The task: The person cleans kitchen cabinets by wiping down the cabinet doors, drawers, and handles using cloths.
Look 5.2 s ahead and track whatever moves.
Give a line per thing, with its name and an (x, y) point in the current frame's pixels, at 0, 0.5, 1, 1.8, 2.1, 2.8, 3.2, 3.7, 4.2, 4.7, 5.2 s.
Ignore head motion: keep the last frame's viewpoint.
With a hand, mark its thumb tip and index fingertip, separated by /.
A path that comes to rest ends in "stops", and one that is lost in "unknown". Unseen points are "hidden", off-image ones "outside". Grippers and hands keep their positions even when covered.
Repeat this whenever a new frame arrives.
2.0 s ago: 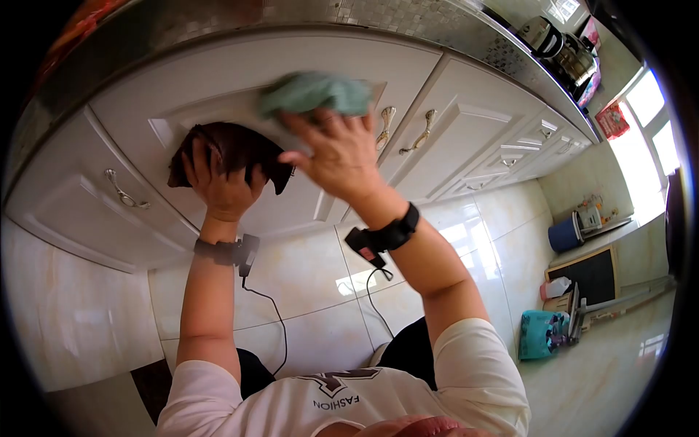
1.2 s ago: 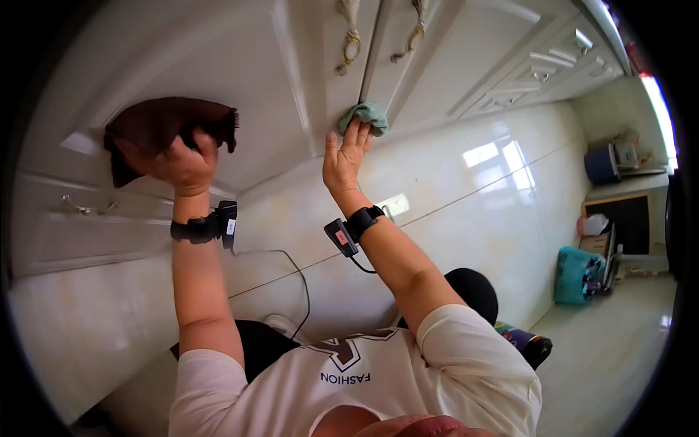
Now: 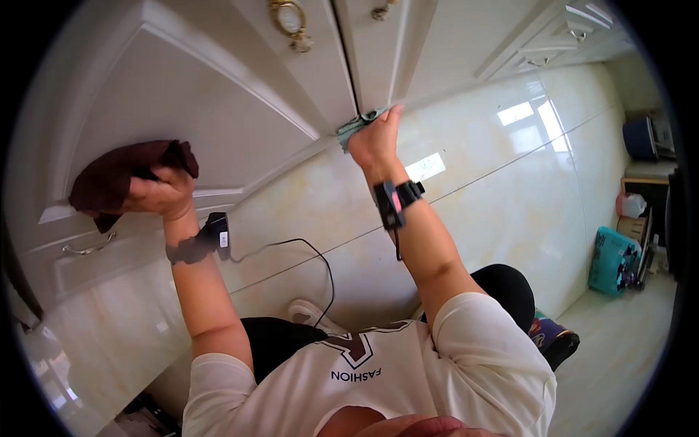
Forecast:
green cloth: (358, 126) (161, 31) (222, 75) (132, 65) (249, 73) (146, 80) (81, 87) hidden outside hidden (311, 60)
dark brown cloth: (129, 175) (132, 169) (129, 167) (127, 170) (133, 160) (155, 146) (82, 193) (89, 195) (90, 190) (89, 196) (95, 191)
left hand: (154, 156)/(119, 159) (162, 154)/(126, 149) (156, 156)/(128, 150) (152, 161)/(130, 157) (157, 156)/(138, 144) (182, 144)/(161, 140) (100, 171)/(82, 177) (119, 158)/(84, 170) (113, 162)/(83, 163) (105, 174)/(93, 177) (114, 168)/(97, 170)
right hand: (396, 102)/(359, 92) (157, 132)/(121, 106) (217, 119)/(187, 103) (162, 105)/(125, 82) (261, 64)/(226, 43) (177, 101)/(141, 83) (116, 126)/(79, 120) unknown

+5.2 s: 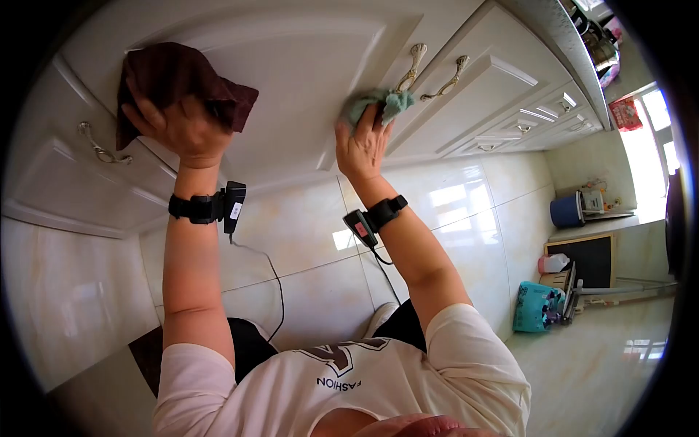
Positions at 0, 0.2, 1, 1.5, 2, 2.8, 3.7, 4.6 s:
green cloth: (377, 106) (376, 109) (446, 109) (404, 121) (341, 132) (329, 171) (305, 176) (347, 158)
dark brown cloth: (182, 90) (182, 91) (184, 95) (186, 97) (185, 96) (202, 117) (236, 136) (287, 187)
left hand: (227, 84)/(198, 74) (231, 84)/(199, 74) (230, 89)/(198, 67) (231, 88)/(196, 74) (232, 97)/(195, 66) (231, 91)/(191, 82) (215, 100)/(224, 89) (312, 142)/(317, 141)
right hand: (335, 124)/(369, 98) (332, 122)/(372, 102) (431, 109)/(459, 103) (377, 130)/(400, 114) (313, 150)/(328, 129) (375, 166)/(356, 144) (344, 171)/(311, 150) (388, 155)/(368, 143)

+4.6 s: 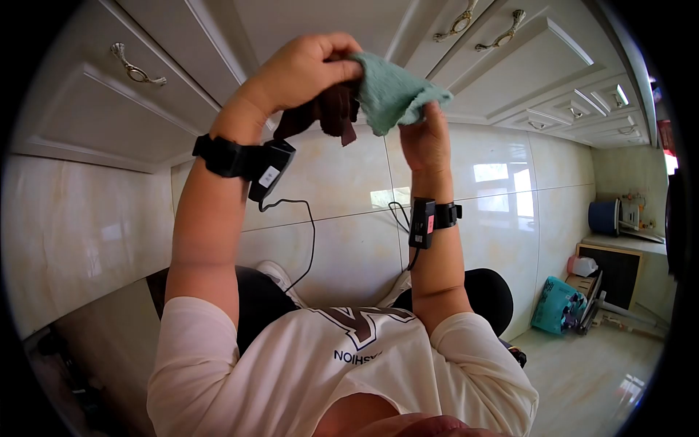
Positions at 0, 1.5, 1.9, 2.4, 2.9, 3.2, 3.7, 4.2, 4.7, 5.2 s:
green cloth: (393, 93) (398, 117) (396, 110) (436, 68) (399, 87) (390, 77) (352, 109) (393, 129) outside outside
dark brown cloth: (324, 113) (301, 115) (298, 105) (280, 92) (270, 107) (250, 100) (293, 114) (329, 107) (217, 39) (222, 41)
left hand: (356, 68)/(362, 69) (338, 87)/(343, 84) (329, 69)/(330, 68) (307, 0)/outside (289, 33)/(319, 28) (281, 31)/(307, 28) (343, 49)/(340, 69) (363, 46)/(366, 49) (259, 47)/(251, 24) (263, 49)/(256, 26)
right hand: (437, 98)/(416, 84) (462, 111)/(463, 94) (453, 114)/(455, 97) (540, 113)/(557, 97) (505, 109)/(493, 96) (498, 114)/(496, 106) (397, 127)/(394, 118) (408, 101)/(384, 87) unknown

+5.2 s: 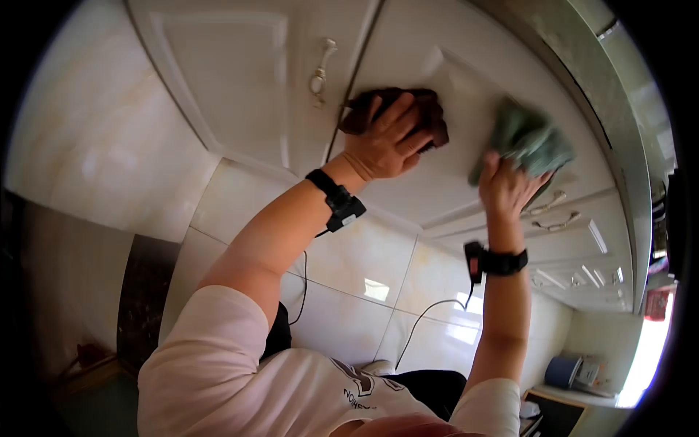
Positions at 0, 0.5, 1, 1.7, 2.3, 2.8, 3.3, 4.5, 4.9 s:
green cloth: (526, 140) (476, 193) (459, 213) (492, 221) (487, 225) (496, 223) (490, 226) (447, 221) (490, 207)
dark brown cloth: (395, 117) (402, 115) (414, 123) (415, 126) (421, 127) (414, 124) (412, 121) (422, 131) (424, 132)
left hand: (416, 149)/(430, 133) (420, 148)/(428, 124) (429, 149)/(438, 124) (432, 153)/(434, 129) stops
right hand: (481, 148)/(507, 132) (439, 193)/(465, 172) (428, 210)/(444, 198) (467, 210)/(491, 209) (465, 214)/(477, 208) (470, 217)/(481, 209) (470, 219)/(482, 210) (416, 216)/(435, 202) (444, 198)/(469, 189)

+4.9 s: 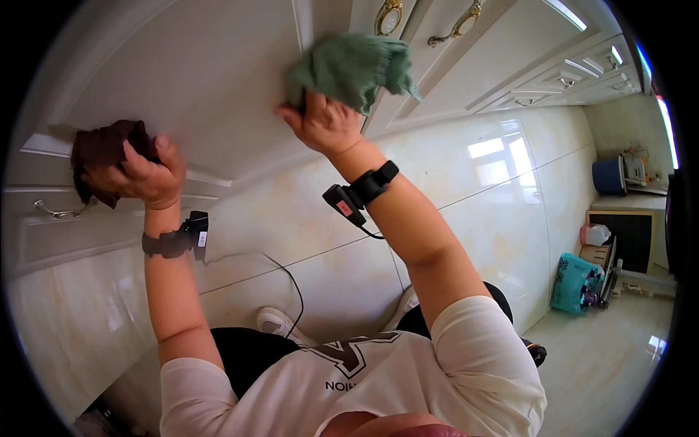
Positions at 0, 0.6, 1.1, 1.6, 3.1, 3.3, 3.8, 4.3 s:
green cloth: (349, 71) (402, 104) (407, 76) (391, 108) outside (179, 19) (183, 57) (172, 85)
dark brown cloth: (111, 156) (117, 152) (121, 151) (120, 152) (67, 146) (153, 158) (151, 208) (100, 225)
left hand: (163, 135)/(125, 127) (164, 134)/(125, 128) (167, 132)/(126, 126) (162, 137)/(121, 135) (104, 127)/(65, 117) (183, 161)/(169, 143) (169, 199)/(150, 192) (112, 212)/(93, 212)
right hand: (278, 119)/(298, 79) (330, 114)/(381, 92) (392, 104)/(400, 73) (382, 93)/(416, 92) (170, 60)/outside (175, 78)/(163, 30) (193, 91)/(158, 59) (180, 109)/(150, 68)

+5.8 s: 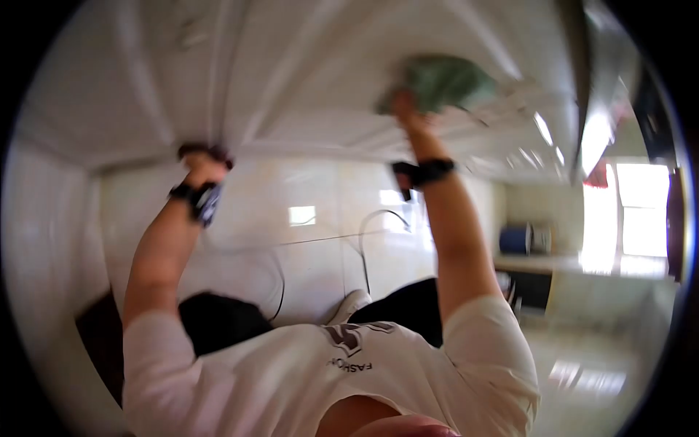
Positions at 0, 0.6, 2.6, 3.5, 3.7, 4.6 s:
green cloth: (440, 83) (490, 118) (541, 139) (490, 148) (509, 145) (561, 131)
dark brown cloth: (204, 154) (283, 144) (607, 92) (495, 126) (503, 129) (478, 128)
left hand: (192, 140)/(207, 140) (316, 142)/(324, 130) (650, 140)/(632, 77) (482, 131)/(504, 128) (495, 135)/(511, 132) (472, 138)/(485, 131)
right hand: (391, 94)/(403, 75) (445, 109)/(473, 98) (525, 129)/(537, 124) (476, 143)/(488, 136) (496, 140)/(505, 135) (554, 124)/(559, 121)

